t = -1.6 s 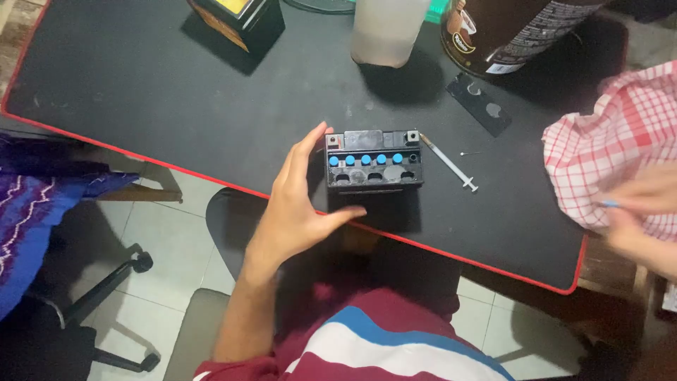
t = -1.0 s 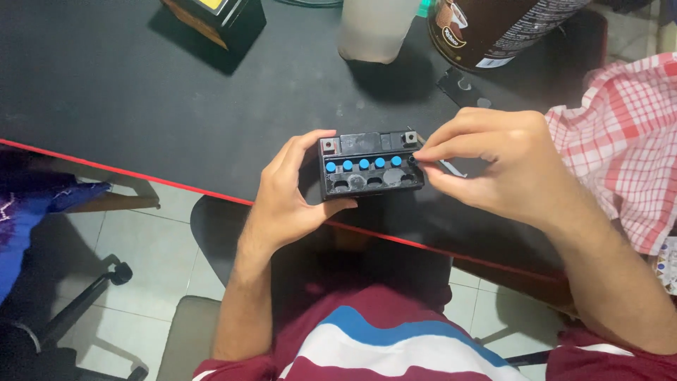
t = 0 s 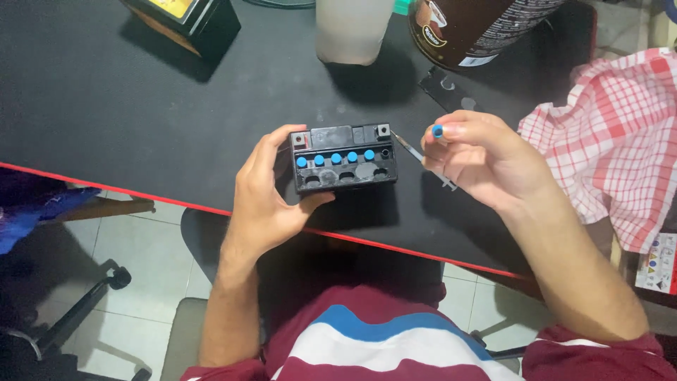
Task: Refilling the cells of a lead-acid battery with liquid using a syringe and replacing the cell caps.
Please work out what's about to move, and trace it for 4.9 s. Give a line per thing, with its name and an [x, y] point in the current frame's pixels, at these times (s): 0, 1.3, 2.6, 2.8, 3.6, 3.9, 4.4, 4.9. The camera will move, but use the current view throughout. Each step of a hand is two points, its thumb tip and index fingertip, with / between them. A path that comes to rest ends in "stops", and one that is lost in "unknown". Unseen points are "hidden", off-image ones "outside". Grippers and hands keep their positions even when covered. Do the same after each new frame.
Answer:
black lead-acid battery with six cell holes: [344, 158] [358, 157] stops
black battery cover strip: [450, 92] [450, 92] [449, 102] [441, 104] [459, 116] [465, 117] [469, 113] [445, 113]
red and white checkered cloth: [608, 148] [608, 148] [608, 148] [608, 148] [608, 148] [608, 148] [608, 148] [581, 145]
small blue cell cap: [437, 131] [417, 124] [417, 124] [417, 124] hidden hidden [440, 116] [443, 117]
small blue cell cap: [368, 155] hidden hidden hidden [449, 107] [450, 108] [455, 114] [461, 120]
left hand: [336, 191]/[303, 131] [339, 131]/[353, 154] [356, 128]/[355, 142] [336, 118]/[359, 127] [437, 104]/[448, 110] [439, 104]/[452, 109] [422, 117]/[440, 113] [446, 88]/[429, 74]
right hand: [444, 132]/[436, 131] [491, 76]/[482, 75] [454, 124]/[462, 99] [444, 127]/[449, 102] [457, 117]/[463, 108] [464, 123]/[460, 109] [469, 119]/[466, 103] [576, 100]/[608, 45]

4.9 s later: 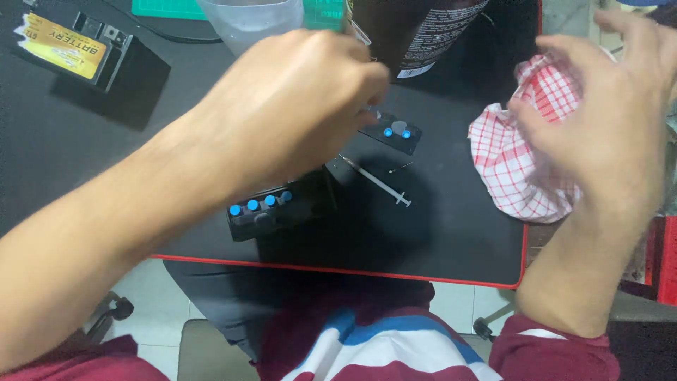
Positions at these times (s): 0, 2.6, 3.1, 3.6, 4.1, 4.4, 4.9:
red and white checkered cloth: [529, 148] [528, 165] [563, 179] stops
small blue cell cap: [287, 196] hidden [380, 124] [375, 126] [368, 130] stops
left hand: [365, 118]/[343, 108] [296, 159]/[296, 163] [363, 121]/[377, 123] [364, 136]/[383, 120] [232, 189]/[255, 208] [242, 186]/[259, 201] [256, 194]/[259, 202]
right hand: [512, 107]/[534, 48] [521, 128]/[539, 80] [418, 134]/[412, 120] [415, 134]/[413, 125] [425, 129]/[419, 120] [473, 101]/[471, 96] [491, 92]/[488, 92]

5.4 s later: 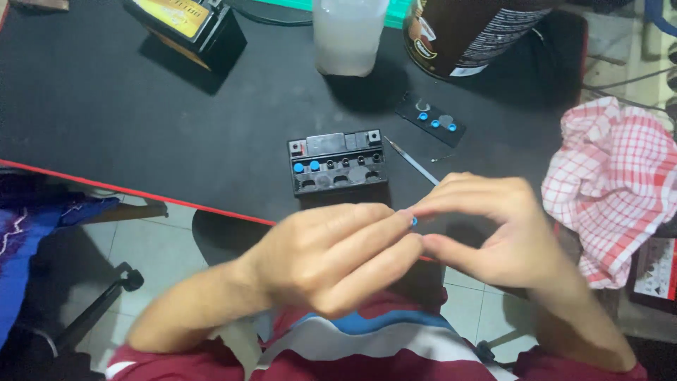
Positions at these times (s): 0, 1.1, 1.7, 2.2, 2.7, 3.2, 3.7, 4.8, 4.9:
small blue cell cap: [414, 221] [445, 118] stops
small blue cell cap: [314, 165] hidden hidden [383, 224] [407, 225] [450, 128] [443, 129] stops
small blue cell cap: [298, 167] [298, 167] [298, 167] [298, 167] [298, 167] hidden hidden [398, 249] [399, 245]
left hand: [410, 253]/[406, 240] [274, 159]/[299, 167] [289, 155]/[295, 175] [372, 264]/[383, 238] [389, 251]/[391, 234] [269, 150]/[291, 165] [276, 152]/[289, 172] [384, 258]/[390, 250] [397, 276]/[393, 247]
right hand: [417, 233]/[414, 214] [447, 118]/[446, 113] [450, 119]/[445, 105] [419, 216]/[410, 203] [411, 224]/[409, 221] [453, 125]/[453, 127] [444, 129]/[446, 125] [396, 253]/[392, 248] [398, 249]/[394, 245]

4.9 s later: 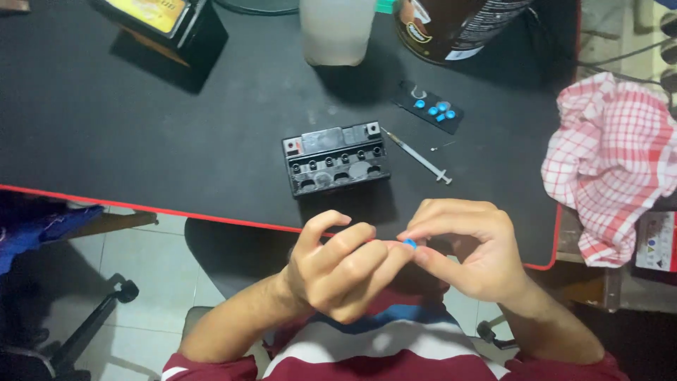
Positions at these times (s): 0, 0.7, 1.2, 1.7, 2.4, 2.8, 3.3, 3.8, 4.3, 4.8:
black lead-acid battery with six cell holes: [335, 159] [335, 159] [335, 159] [339, 156] [339, 157] [349, 154] [349, 152] [348, 151] [346, 153] [348, 163]
black battery cover strip: [429, 107] [429, 107] [429, 107] [429, 107] [429, 107] [429, 107] [427, 105] [427, 102] [416, 102] [416, 102]
small blue cell cap: [409, 243] [443, 95] [432, 101] stops
left hand: [412, 278]/[404, 246] [330, 208]/[254, 162] [333, 205]/[277, 123] [328, 205]/[275, 125] [321, 193]/[294, 135] [332, 191]/[304, 134] [332, 184]/[304, 129] [328, 184]/[303, 129] [328, 189]/[303, 135] [329, 197]/[305, 148]
right hand: [408, 247]/[404, 243] [443, 99]/[441, 93] [441, 105]/[433, 92] [446, 124]/[443, 116] [446, 116]/[442, 110] [461, 110]/[460, 105] [444, 126]/[450, 104] [439, 124]/[447, 105] [415, 169]/[416, 163] [427, 168]/[415, 167]

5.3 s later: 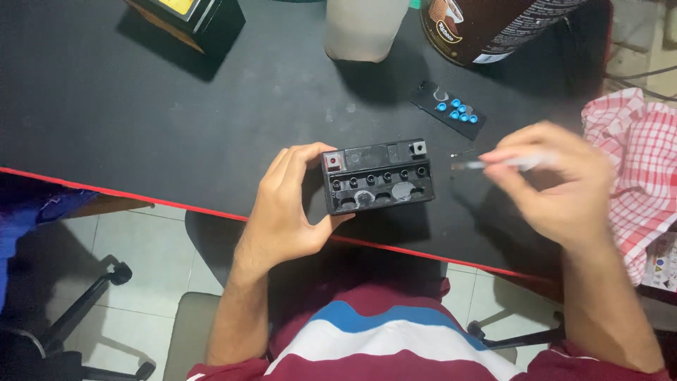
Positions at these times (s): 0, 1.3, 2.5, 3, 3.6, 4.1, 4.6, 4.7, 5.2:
black lead-acid battery with six cell holes: [378, 176] [392, 185] stops
small plastic syringe: [506, 163] [464, 160] hidden hidden hidden hidden hidden hidden hidden
left hand: [349, 207]/[332, 155] [355, 218]/[327, 142] [461, 150]/[468, 186] [499, 136]/[511, 173] [443, 156]/[440, 197] [470, 149]/[484, 177] [510, 157]/[486, 181] [583, 178]/[517, 186] [521, 149]/[508, 174]
right hand: [486, 163]/[487, 158] [445, 165]/[438, 167] [458, 173]/[464, 184] [465, 179]/[492, 183] [456, 175]/[466, 181] [456, 181]/[470, 182] [457, 178]/[474, 188] stops

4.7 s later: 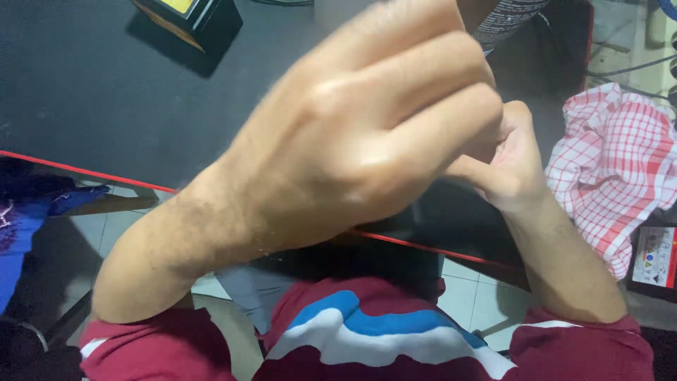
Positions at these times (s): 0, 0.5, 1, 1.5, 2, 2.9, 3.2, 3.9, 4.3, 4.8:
small plastic syringe: hidden hidden hidden hidden hidden hidden hidden [443, 134] [418, 144] hidden
left hand: [486, 101]/[451, 130] [454, 97]/[449, 124] [476, 93]/[447, 132] [456, 102]/[436, 142] [471, 87]/[459, 125] [476, 84]/[459, 121] [447, 147]/[433, 142] [424, 141]/[415, 116] [433, 136]/[420, 133] [382, 111]/[397, 131]
right hand: [430, 160]/[451, 161] [429, 156]/[450, 164] [432, 157]/[464, 166] [431, 153]/[444, 163] [431, 151]/[442, 152] [432, 154]/[452, 153] [436, 157]/[443, 150] [446, 150]/[438, 127] [419, 152]/[417, 139] [408, 151]/[429, 152]

